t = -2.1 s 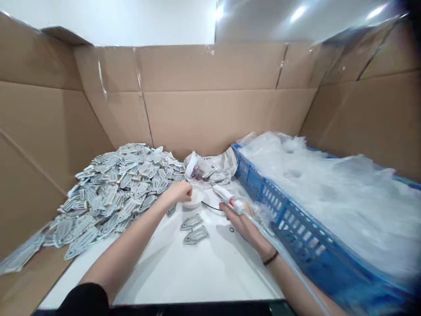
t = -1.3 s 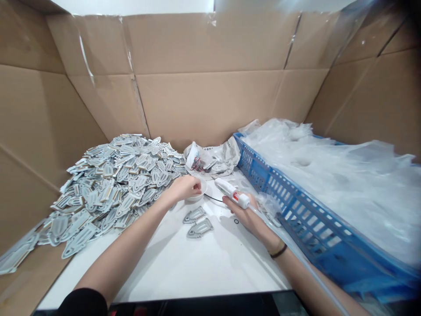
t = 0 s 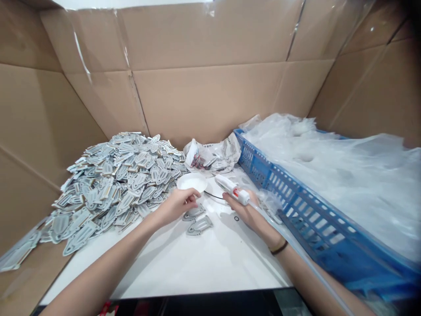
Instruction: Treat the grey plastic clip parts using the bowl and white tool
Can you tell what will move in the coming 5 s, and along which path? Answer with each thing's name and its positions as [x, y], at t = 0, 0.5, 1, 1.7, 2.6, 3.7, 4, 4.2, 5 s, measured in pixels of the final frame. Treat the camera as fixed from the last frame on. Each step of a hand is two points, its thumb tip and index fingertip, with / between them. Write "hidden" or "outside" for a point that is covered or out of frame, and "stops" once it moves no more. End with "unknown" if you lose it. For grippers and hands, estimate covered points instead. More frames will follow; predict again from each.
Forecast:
white applicator gun with red label and hose: [233, 190] [233, 190] [236, 190] [225, 206] [227, 207] [228, 204] [236, 195] [233, 197] [227, 207]
grey plastic clip: [193, 213] [198, 210] [192, 207] [194, 202] [194, 203] [196, 202] [195, 196] stops
left hand: [197, 204]/[200, 200] [199, 212]/[198, 207] [198, 198]/[196, 203] [199, 196]/[195, 197] [200, 197]/[196, 199] [202, 199]/[199, 198] [202, 199]/[196, 207] [198, 195]/[194, 199] [200, 197]/[192, 200]
right hand: [224, 193]/[234, 204] [224, 194]/[232, 205] [225, 193]/[232, 203] [216, 210]/[227, 217] [219, 211]/[230, 218] [218, 206]/[229, 215] [221, 200]/[227, 208] [220, 202]/[224, 208] [219, 211]/[231, 217]

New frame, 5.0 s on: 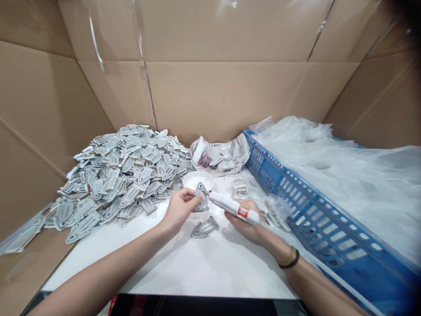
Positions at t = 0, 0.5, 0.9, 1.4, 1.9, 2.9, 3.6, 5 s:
white applicator gun with red label and hose: [236, 209] [236, 208] [239, 204] [245, 200] [242, 200] [247, 192] stops
grey plastic clip: [201, 197] [202, 197] [202, 196] [196, 194] [142, 166] hidden hidden hidden
left hand: [208, 196]/[199, 198] [209, 195]/[199, 198] [208, 195]/[203, 197] [194, 195]/[193, 196] [141, 164]/[140, 167] [206, 187]/[206, 187] [201, 178]/[200, 176] [216, 228]/[214, 217]
right hand: [226, 212]/[238, 220] [227, 212]/[239, 220] [226, 211]/[240, 219] [229, 205]/[233, 213] [229, 205]/[236, 214] [234, 195]/[235, 202] stops

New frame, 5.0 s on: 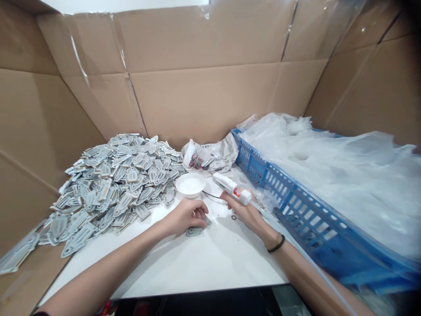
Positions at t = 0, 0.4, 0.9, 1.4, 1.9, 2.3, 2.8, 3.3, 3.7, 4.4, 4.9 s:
white applicator gun with red label and hose: [233, 189] [232, 189] [232, 190] [232, 189] [224, 203] [223, 205] [224, 205] [224, 204] [227, 203] [233, 196] [223, 206]
grey plastic clip: [197, 228] [198, 222] [203, 219] [198, 209] [188, 202] [189, 200] [191, 201] [191, 201] [191, 200] [197, 199] [192, 196]
left hand: [207, 227]/[206, 216] [200, 215]/[203, 215] [204, 225]/[206, 216] [202, 203]/[204, 205] [192, 191]/[191, 197] [195, 195]/[190, 196] [196, 195]/[192, 197] [196, 194]/[193, 197] [195, 195]/[191, 195] [198, 197]/[194, 199] [195, 194]/[193, 195]
right hand: [222, 194]/[226, 201] [222, 194]/[227, 203] [221, 195]/[228, 203] [221, 195]/[225, 202] [215, 206]/[224, 214] [215, 209]/[223, 216] [217, 210]/[226, 216] [217, 209]/[229, 217] [217, 207]/[227, 215] [218, 201]/[222, 207] [216, 209]/[225, 216]

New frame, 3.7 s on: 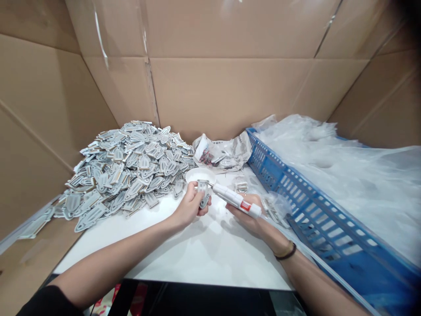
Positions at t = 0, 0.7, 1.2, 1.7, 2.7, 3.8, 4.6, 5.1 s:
white applicator gun with red label and hose: [238, 201] [245, 195] [235, 204] [235, 203] [236, 202] [238, 198] [275, 184] [273, 183]
grey plastic clip: [203, 194] [209, 193] [204, 190] [205, 190] [205, 189] [120, 169] hidden hidden
left hand: [208, 189]/[202, 189] [210, 191]/[205, 194] [208, 189]/[204, 190] [208, 191]/[205, 190] [210, 189]/[209, 189] [130, 167]/[122, 164] [238, 182]/[236, 181] [235, 178]/[231, 181]
right hand: [227, 204]/[237, 213] [230, 198]/[232, 205] [226, 206]/[235, 214] [228, 207]/[237, 215] [227, 205]/[235, 213] [230, 200]/[241, 212] [257, 182]/[256, 194] [256, 182]/[260, 196]

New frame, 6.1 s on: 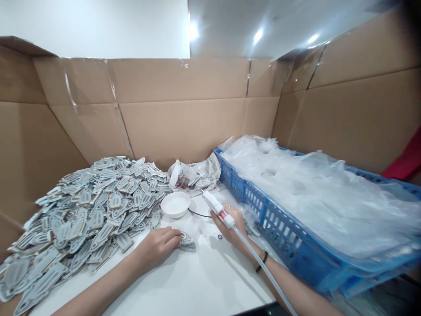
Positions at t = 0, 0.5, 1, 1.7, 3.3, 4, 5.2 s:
grey plastic clip: [186, 243] [185, 231] [186, 235] [186, 242] [186, 242] [193, 244] [187, 254]
grey plastic clip: [185, 237] [186, 228] [188, 232] [191, 237] [191, 237] [193, 237] [188, 239]
left hand: [178, 242]/[181, 241] [175, 226]/[177, 229] unknown

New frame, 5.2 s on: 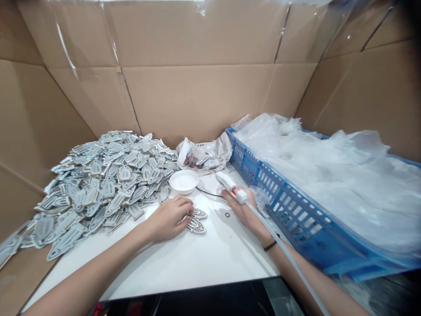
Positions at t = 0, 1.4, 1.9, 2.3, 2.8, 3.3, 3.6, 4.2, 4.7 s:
left hand: [188, 218]/[194, 216] [182, 229]/[189, 215] [184, 230]/[189, 218] [185, 231]/[191, 221] [189, 227]/[192, 219] [190, 233]/[188, 233] [197, 233]/[192, 224] [189, 201]/[189, 204] [188, 182]/[190, 185]

